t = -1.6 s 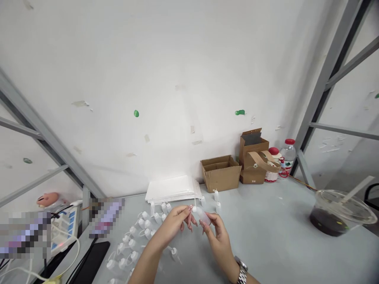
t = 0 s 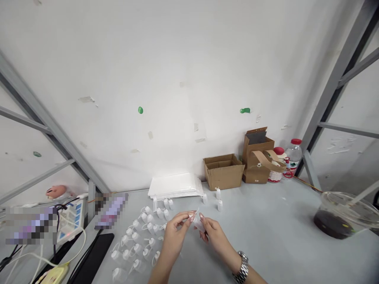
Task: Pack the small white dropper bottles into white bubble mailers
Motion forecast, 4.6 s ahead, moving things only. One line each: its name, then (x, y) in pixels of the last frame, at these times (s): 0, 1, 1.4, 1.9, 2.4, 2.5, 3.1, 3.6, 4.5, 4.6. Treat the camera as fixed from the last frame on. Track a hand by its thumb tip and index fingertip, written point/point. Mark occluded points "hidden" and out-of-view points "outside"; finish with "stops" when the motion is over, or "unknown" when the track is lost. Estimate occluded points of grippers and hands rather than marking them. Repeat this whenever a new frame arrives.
small white dropper bottle: (197, 220) (196, 222) (196, 220) (197, 225) (196, 225) (196, 225) (193, 221) (194, 220) (193, 227) (194, 227)
right hand: (202, 213)/(198, 231) (198, 216)/(195, 227) (202, 213)/(194, 237) (201, 217)/(196, 231) (201, 218)/(195, 232) (201, 215)/(194, 232) (197, 223)/(195, 229) (197, 223)/(194, 224) (197, 223)/(195, 236) (199, 221)/(196, 239)

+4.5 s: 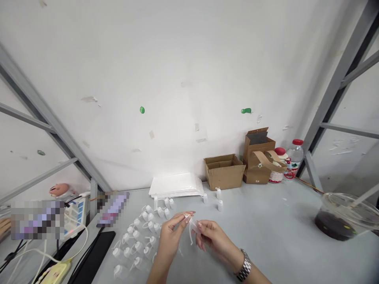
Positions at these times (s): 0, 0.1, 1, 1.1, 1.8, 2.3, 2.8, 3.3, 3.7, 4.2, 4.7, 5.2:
small white dropper bottle: (194, 226) (195, 226) (200, 214) (200, 215) (193, 225) (192, 225) (193, 225) (196, 221) (197, 228) (226, 214) (228, 211) (256, 229)
white bubble mailer: (175, 184) (175, 184) (175, 184) (175, 184) (175, 184) (175, 184) (175, 184) (175, 184) (175, 184) (175, 184) (173, 182) (191, 268)
left hand: (190, 218)/(193, 216) (190, 218)/(194, 216) (186, 217)/(187, 219) (182, 214)/(180, 212) (179, 213)/(176, 212) (179, 214)/(176, 213) (182, 214)/(180, 214) (187, 214)/(186, 211) (192, 221)/(191, 217) (187, 191)/(178, 174) (172, 176)/(175, 174) (192, 233)/(193, 225)
right hand: (197, 222)/(195, 234) (199, 220)/(196, 238) (200, 218)/(201, 220) (200, 219)/(201, 221) (195, 229)/(197, 230) (195, 229)/(197, 230) (196, 228)/(197, 231) (197, 226)/(197, 226) (198, 232)/(198, 237) (230, 216)/(222, 218) (229, 214)/(224, 206) (257, 231)/(249, 223)

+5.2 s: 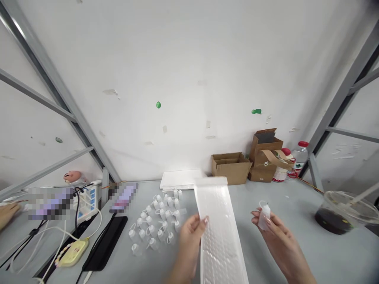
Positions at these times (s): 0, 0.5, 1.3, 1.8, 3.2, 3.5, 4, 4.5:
small white dropper bottle: (264, 218) (226, 246) (228, 219) (227, 211) hidden hidden hidden hidden
white bubble mailer: (219, 235) (223, 263) (220, 253) (219, 252) (216, 246) stops
small white dropper bottle: (227, 198) (227, 198) (227, 198) (227, 198) (227, 198) (227, 198) (217, 207) hidden
left hand: (207, 216)/(206, 211) (216, 231)/(212, 223) (217, 235)/(217, 231) (220, 241)/(219, 235) (207, 227)/(212, 228) (208, 225)/(211, 227) (208, 226)/(213, 229) (206, 225)/(212, 232)
right hand: (265, 218)/(257, 213) (223, 243)/(222, 243) (226, 220)/(226, 217) (224, 211)/(226, 201) (221, 212)/(222, 222) (227, 195)/(229, 190) (218, 200)/(216, 205) (209, 209)/(213, 219)

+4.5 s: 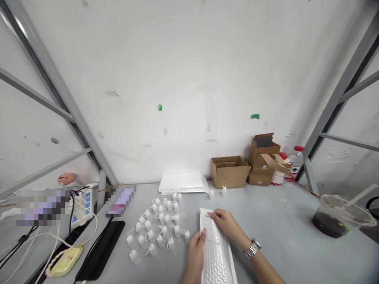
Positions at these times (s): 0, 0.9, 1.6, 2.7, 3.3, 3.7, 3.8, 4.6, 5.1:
white bubble mailer: (217, 251) (218, 249) (218, 253) (221, 242) (225, 239) (226, 252) (225, 255) (275, 213) (260, 213)
small white dropper bottle: (211, 194) (213, 194) (212, 213) hidden hidden hidden hidden hidden hidden
left hand: (206, 229)/(212, 237) (207, 229)/(212, 236) (209, 230)/(215, 237) (208, 217)/(211, 217) (220, 223)/(217, 218) (213, 218)/(207, 208) (208, 212)/(206, 211) (190, 192)/(186, 174) (187, 187)/(186, 181)
right hand: (209, 213)/(213, 223) (212, 190)/(210, 195) (211, 204)/(213, 210) (226, 211)/(221, 211) (235, 221)/(228, 219) (235, 217)/(223, 222) (233, 226)/(222, 227) (305, 232)/(294, 222) (305, 244)/(280, 233)

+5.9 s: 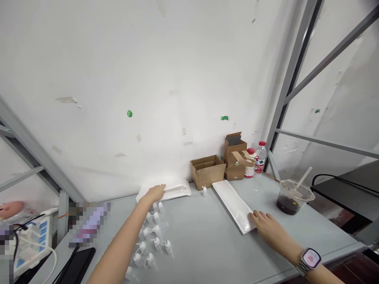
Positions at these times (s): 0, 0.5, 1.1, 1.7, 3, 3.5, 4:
small white dropper bottle: (204, 191) (204, 191) (204, 191) (216, 189) hidden hidden hidden
white bubble mailer: (167, 189) (179, 161) (201, 239) (192, 238) (196, 235) (194, 253) hidden
small white dropper bottle: (168, 247) (168, 247) (168, 247) (168, 247) (168, 247) (168, 247) (170, 225)
left hand: (166, 192)/(165, 187) (164, 174)/(167, 166) (197, 236)/(197, 229) (194, 228)/(194, 229) (193, 227)/(196, 229) (191, 225)/(191, 230) unknown
right hand: (263, 223)/(250, 219) (251, 223)/(247, 224) (209, 192)/(213, 188) (213, 189)/(210, 189) (200, 208)/(201, 212) (174, 226)/(175, 226) (174, 214)/(174, 219)

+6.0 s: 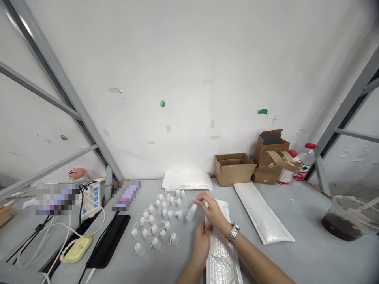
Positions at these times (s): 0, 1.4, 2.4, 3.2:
white bubble mailer: hidden (224, 246) (222, 249) (234, 249)
right hand: (195, 200)/(195, 205) (210, 202)/(216, 212) (233, 213)/(224, 207) (260, 226)/(262, 234)

